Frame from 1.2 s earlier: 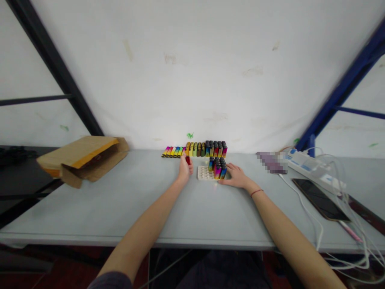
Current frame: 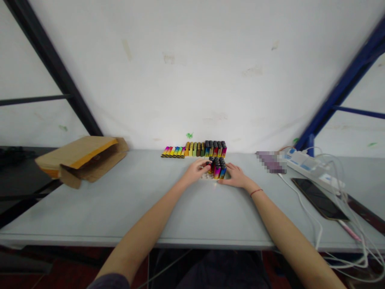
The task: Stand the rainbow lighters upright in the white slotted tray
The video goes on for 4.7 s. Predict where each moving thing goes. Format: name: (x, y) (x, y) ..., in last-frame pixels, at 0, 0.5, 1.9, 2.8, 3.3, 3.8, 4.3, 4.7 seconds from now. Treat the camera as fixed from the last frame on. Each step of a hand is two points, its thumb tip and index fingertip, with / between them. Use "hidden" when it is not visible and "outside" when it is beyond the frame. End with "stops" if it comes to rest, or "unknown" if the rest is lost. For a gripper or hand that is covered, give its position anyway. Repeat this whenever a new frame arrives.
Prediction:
magenta and yellow lighter: (165, 151) (165, 151) (165, 151) (165, 150) (164, 150) (161, 153) (158, 157) (155, 160)
green and yellow lighter: hidden hidden hidden hidden hidden (168, 151) (164, 154) (160, 158)
left hand: (211, 167)/(212, 164) (212, 167)/(212, 162) (218, 194)/(226, 196) (170, 152)/(173, 151) (170, 154)/(172, 150) (166, 159)/(168, 154) unknown

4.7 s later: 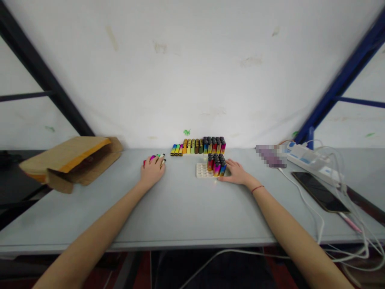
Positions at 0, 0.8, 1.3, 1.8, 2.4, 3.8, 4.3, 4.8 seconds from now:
gold and yellow lighter: hidden (187, 167) (187, 168) (187, 166) (191, 167) (184, 161) (185, 161) (198, 163)
red and yellow lighter: (145, 163) (162, 167) (162, 171) stops
magenta and yellow lighter: (152, 159) (172, 161) hidden hidden hidden (171, 168) stops
green and yellow lighter: (158, 157) (176, 159) hidden hidden (171, 164) stops
left hand: (164, 163)/(165, 157) (191, 166)/(184, 159) (176, 165)/(181, 159) (189, 168)/(187, 165) (194, 168)/(191, 169) (180, 151)/(185, 162) (182, 153)/(187, 161) (204, 162)/(204, 160)

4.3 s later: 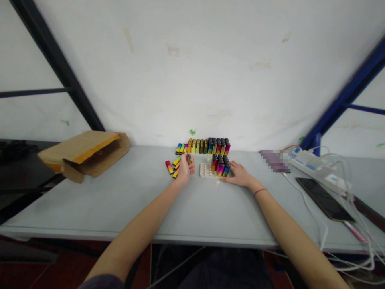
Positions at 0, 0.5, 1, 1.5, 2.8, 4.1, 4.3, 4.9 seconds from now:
gold and yellow lighter: (189, 160) (202, 162) (212, 168) stops
red and yellow lighter: (176, 173) (176, 173) (176, 173) (176, 173) (187, 155) (187, 160) stops
left hand: (187, 151)/(191, 160) (208, 162)/(208, 160) (215, 169)/(216, 164) (213, 168)/(216, 162) (193, 155)/(187, 155) (184, 152)/(188, 162) (185, 151)/(189, 162) (185, 150)/(191, 160)

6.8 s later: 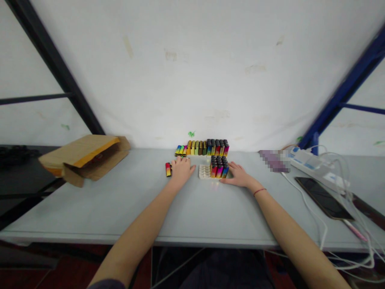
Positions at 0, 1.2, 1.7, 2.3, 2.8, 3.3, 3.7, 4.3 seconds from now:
gold and yellow lighter: (187, 160) (193, 164) (190, 163) (190, 162) (192, 164) (204, 160) (209, 162) (208, 162)
left hand: (194, 166)/(191, 165) (194, 153)/(195, 159) (188, 158)/(190, 167) (188, 156)/(189, 165) (191, 152)/(194, 160) (205, 156)/(206, 154) (208, 160)/(211, 158) (196, 156)/(198, 154)

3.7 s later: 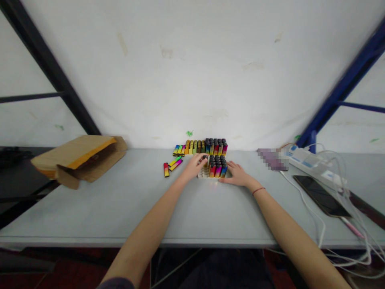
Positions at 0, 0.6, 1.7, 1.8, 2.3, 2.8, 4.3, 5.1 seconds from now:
red and yellow lighter: (166, 169) (166, 169) (179, 154) (180, 153) (184, 157) (183, 159) (205, 162) (206, 163)
left hand: (207, 160)/(209, 157) (194, 156)/(196, 154) unknown

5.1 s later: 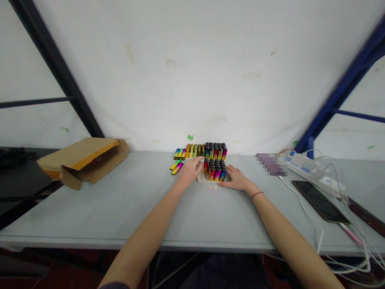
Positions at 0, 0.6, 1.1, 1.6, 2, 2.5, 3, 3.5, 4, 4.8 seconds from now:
magenta and yellow lighter: (177, 169) (187, 165) (188, 162) (184, 162) (185, 162) (183, 162) (196, 161) (204, 167) stops
left hand: (200, 164)/(204, 159) (190, 166)/(190, 168) (184, 151)/(190, 159) (182, 153)/(186, 163) (182, 154)/(186, 163) (181, 153)/(185, 162) (200, 158)/(199, 157) (208, 169)/(208, 165) (209, 170)/(208, 164) (185, 160)/(185, 157)

